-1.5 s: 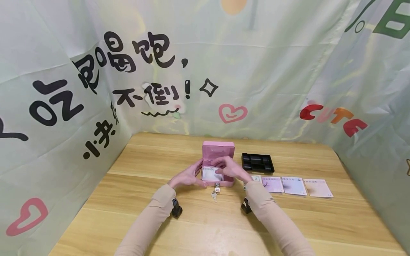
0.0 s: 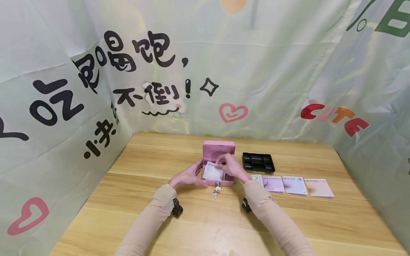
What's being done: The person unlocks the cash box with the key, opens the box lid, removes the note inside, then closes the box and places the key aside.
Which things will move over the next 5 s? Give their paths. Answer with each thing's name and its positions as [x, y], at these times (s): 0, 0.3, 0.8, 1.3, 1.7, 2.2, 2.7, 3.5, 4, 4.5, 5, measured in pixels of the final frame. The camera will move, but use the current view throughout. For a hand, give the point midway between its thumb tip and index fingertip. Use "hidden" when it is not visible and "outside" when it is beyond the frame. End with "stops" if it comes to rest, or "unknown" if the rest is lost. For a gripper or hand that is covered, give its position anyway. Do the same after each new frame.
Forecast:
pale green folded banknote: [213, 171] [213, 172] [214, 171] [216, 167] [220, 168] [227, 173] [242, 185] [255, 198] [256, 202] stops
right hand: [219, 168] [220, 169] [221, 168] [224, 161] [229, 164] [238, 170] [254, 181] [265, 192] stops

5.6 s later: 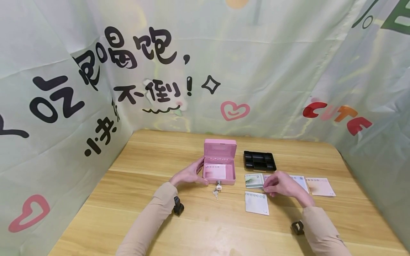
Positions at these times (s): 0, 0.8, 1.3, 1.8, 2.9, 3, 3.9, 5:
right hand: [268, 192] [250, 175] [236, 169] [228, 165] [222, 168] stops

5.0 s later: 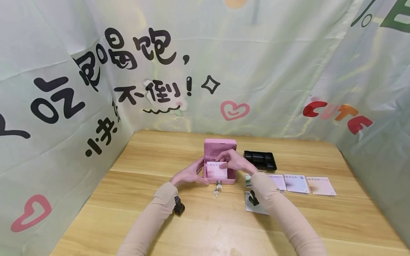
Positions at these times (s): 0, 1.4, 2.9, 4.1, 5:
pink folded banknote: [217, 170] [223, 165] [256, 172] [279, 183] [286, 195]
right hand: [222, 166] [230, 158] [264, 165] [288, 176] [291, 187]

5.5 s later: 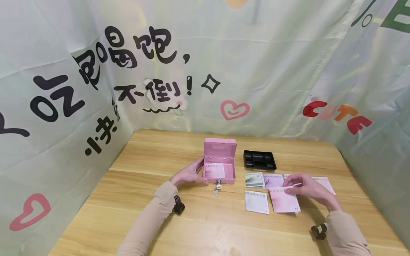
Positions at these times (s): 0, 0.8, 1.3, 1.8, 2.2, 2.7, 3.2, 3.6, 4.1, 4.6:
right hand: [290, 191] [288, 194] [292, 191] [295, 176] [287, 171] [276, 166] [258, 163] [245, 161] [234, 160] [225, 162]

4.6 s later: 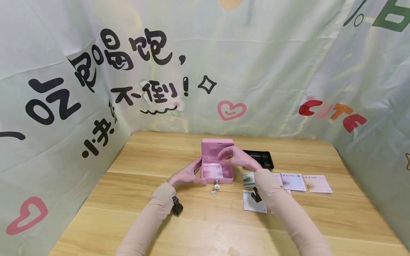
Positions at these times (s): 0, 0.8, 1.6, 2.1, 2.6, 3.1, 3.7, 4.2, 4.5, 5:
pink folded banknote: [212, 171] [212, 171] [212, 171] [212, 171] [213, 170] [213, 169] [213, 165] [216, 162] [222, 164] [235, 167]
right hand: [222, 162] [218, 167] [217, 170] [216, 169] [217, 165] [218, 163] [219, 158] [224, 156] [230, 158] [244, 161]

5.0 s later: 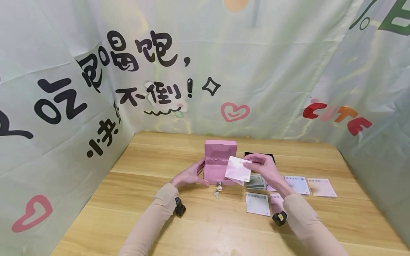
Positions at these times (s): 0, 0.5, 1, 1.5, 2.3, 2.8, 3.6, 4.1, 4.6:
pink folded banknote: [238, 169] [257, 175] [272, 176] [290, 180] [307, 187] [313, 197] [313, 206] stops
right hand: [247, 163] [265, 169] [281, 171] [299, 174] [316, 181] [319, 189] [319, 198] stops

